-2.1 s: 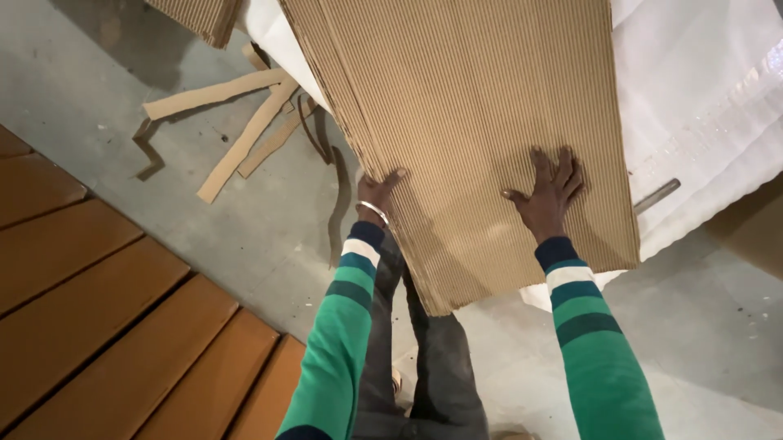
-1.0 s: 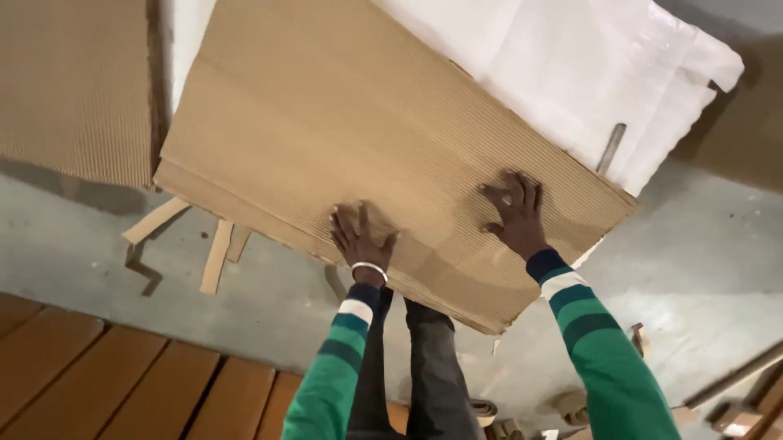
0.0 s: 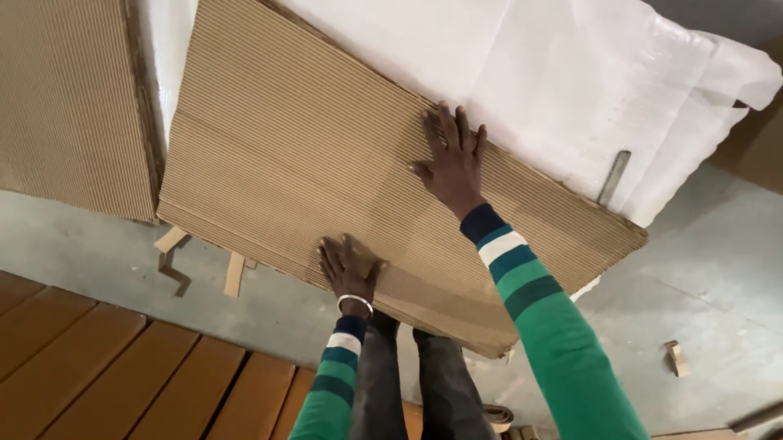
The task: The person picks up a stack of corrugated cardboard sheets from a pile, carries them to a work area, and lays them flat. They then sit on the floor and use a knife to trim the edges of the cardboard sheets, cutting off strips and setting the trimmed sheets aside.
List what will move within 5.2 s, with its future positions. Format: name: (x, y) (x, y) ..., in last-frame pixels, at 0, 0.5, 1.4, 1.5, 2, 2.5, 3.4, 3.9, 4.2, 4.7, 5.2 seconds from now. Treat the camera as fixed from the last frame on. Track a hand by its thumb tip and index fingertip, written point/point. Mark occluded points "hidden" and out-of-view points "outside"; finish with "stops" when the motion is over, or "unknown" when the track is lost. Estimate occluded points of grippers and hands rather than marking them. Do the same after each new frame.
stack of brown corrugated cardboard sheets: (367, 187) (367, 187) (367, 187) (367, 187) (367, 187) (367, 187) (367, 187) (367, 187) (367, 187) (350, 180) (345, 187)
long knife with a pale handle: (611, 186) (611, 186) (611, 186) (611, 186) (611, 186) (618, 177) (605, 107) (406, 139) (327, 169) (335, 169) (342, 176)
left hand: (386, 263)/(343, 234) (387, 262)/(345, 234) (386, 263)/(345, 234) (386, 264)/(345, 234) (387, 261)/(348, 233) (390, 261)/(350, 231) (387, 259)/(350, 230) (377, 257)/(345, 229) (353, 261)/(320, 240) (272, 245)/(269, 242) (282, 259)/(283, 259)
right hand: (410, 165)/(424, 115) (409, 166)/(426, 114) (408, 168)/(424, 114) (408, 168)/(425, 114) (497, 155)/(522, 129) (603, 184)/(625, 179) (587, 135)/(618, 114) (407, 171)/(425, 145) (323, 203)/(326, 169) (324, 206)/(332, 173) (331, 211)/(336, 182)

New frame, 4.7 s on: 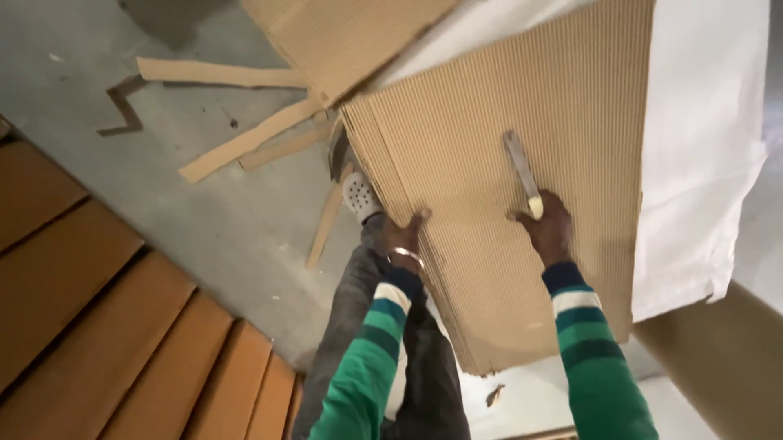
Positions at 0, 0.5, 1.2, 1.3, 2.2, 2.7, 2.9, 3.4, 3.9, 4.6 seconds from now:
stack of brown corrugated cardboard sheets: (508, 196) (510, 202) (518, 195) (518, 195) (492, 173) (492, 184) (493, 186) (492, 184) (496, 186) (499, 185)
long knife with a pale handle: (530, 189) (526, 199) (521, 195) (518, 195) (509, 196) (503, 196) (497, 201) (371, 190) (328, 174) (339, 171)
left hand: (426, 212)/(405, 199) (430, 231)/(413, 224) (425, 228)/(410, 225) (420, 226)/(408, 221) (397, 184)/(368, 168) (368, 171)/(346, 161) (368, 161)/(357, 151) (369, 154)/(359, 148) (367, 155)/(354, 146) (373, 152)/(359, 147)
right hand: (509, 215)/(535, 195) (512, 223)/(535, 205) (510, 220)/(530, 209) (508, 219)/(528, 206) (505, 223)/(524, 213) (498, 227)/(520, 218) (497, 229)/(512, 219) (408, 212)/(407, 182) (374, 186)/(365, 157) (377, 177)/(377, 153)

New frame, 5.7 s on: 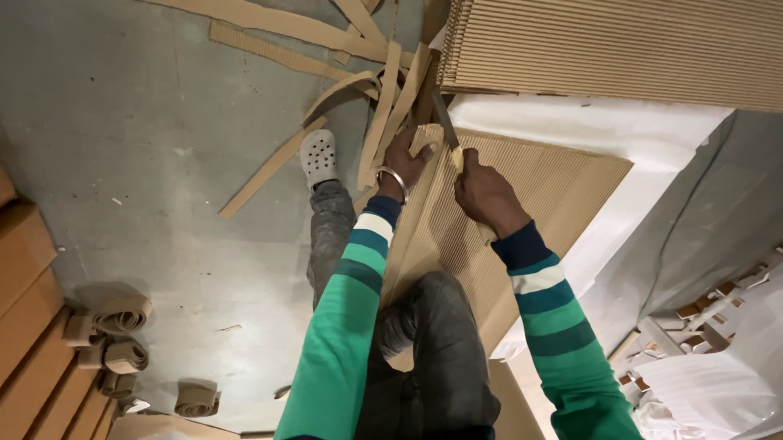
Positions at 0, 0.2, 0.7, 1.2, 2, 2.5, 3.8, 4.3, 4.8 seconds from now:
long knife with a pale handle: (456, 156) (455, 154) (448, 144) (445, 142) (431, 203) (437, 166) (426, 215) (422, 243) (420, 240)
left hand: (434, 146)/(426, 129) (432, 146)/(420, 128) (431, 142)/(421, 131) (429, 147)/(420, 133) (427, 147)/(417, 133) (420, 168)/(415, 150) (411, 192)/(408, 179) stops
right hand: (459, 176)/(469, 157) (458, 174)/(469, 157) (448, 172)/(460, 153) (439, 159)/(452, 151) (433, 219)/(444, 205) (430, 172)/(442, 171) (426, 225)/(435, 219) (422, 251)/(432, 237) (417, 249)/(426, 236)

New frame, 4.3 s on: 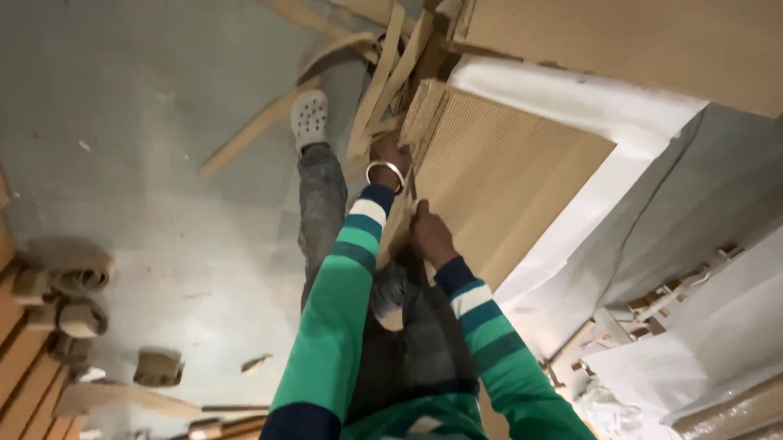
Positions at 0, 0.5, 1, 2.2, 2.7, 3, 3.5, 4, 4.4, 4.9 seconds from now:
long knife with a pale handle: (415, 204) (413, 201) (409, 194) (405, 234) (401, 204) (405, 235) (393, 257) (395, 233) (394, 254) (383, 238)
left hand: (409, 147)/(401, 136) (408, 146)/(401, 135) (402, 170)/(401, 158) (400, 180)/(394, 167) (400, 184)/(392, 170) (399, 184)/(389, 168) (393, 184)/(382, 173) (390, 214)/(383, 200) (388, 210)/(385, 201) (384, 208)/(380, 199)
right hand: (415, 212)/(425, 198) (410, 210)/(419, 198) (409, 203)/(418, 199) (405, 249)/(412, 237) (399, 221)/(408, 211) (400, 253)/(409, 241) (391, 265)/(400, 255) (390, 244)/(399, 236) (393, 265)/(399, 255) (380, 255)/(390, 244)

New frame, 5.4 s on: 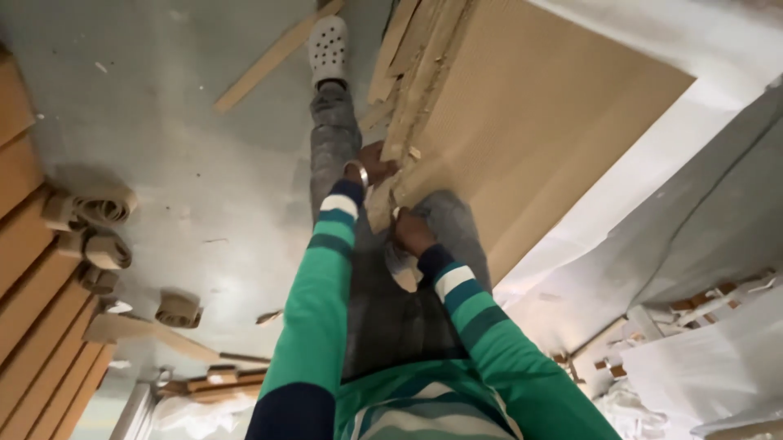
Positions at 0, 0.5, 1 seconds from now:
stack of brown corrugated cardboard sheets: (520, 128) (518, 130) (504, 161)
left hand: (401, 163)/(396, 143) (412, 179)/(389, 149) (410, 174)/(391, 153)
right hand: (391, 220)/(400, 217) (385, 236)/(401, 217) (395, 224)/(404, 217)

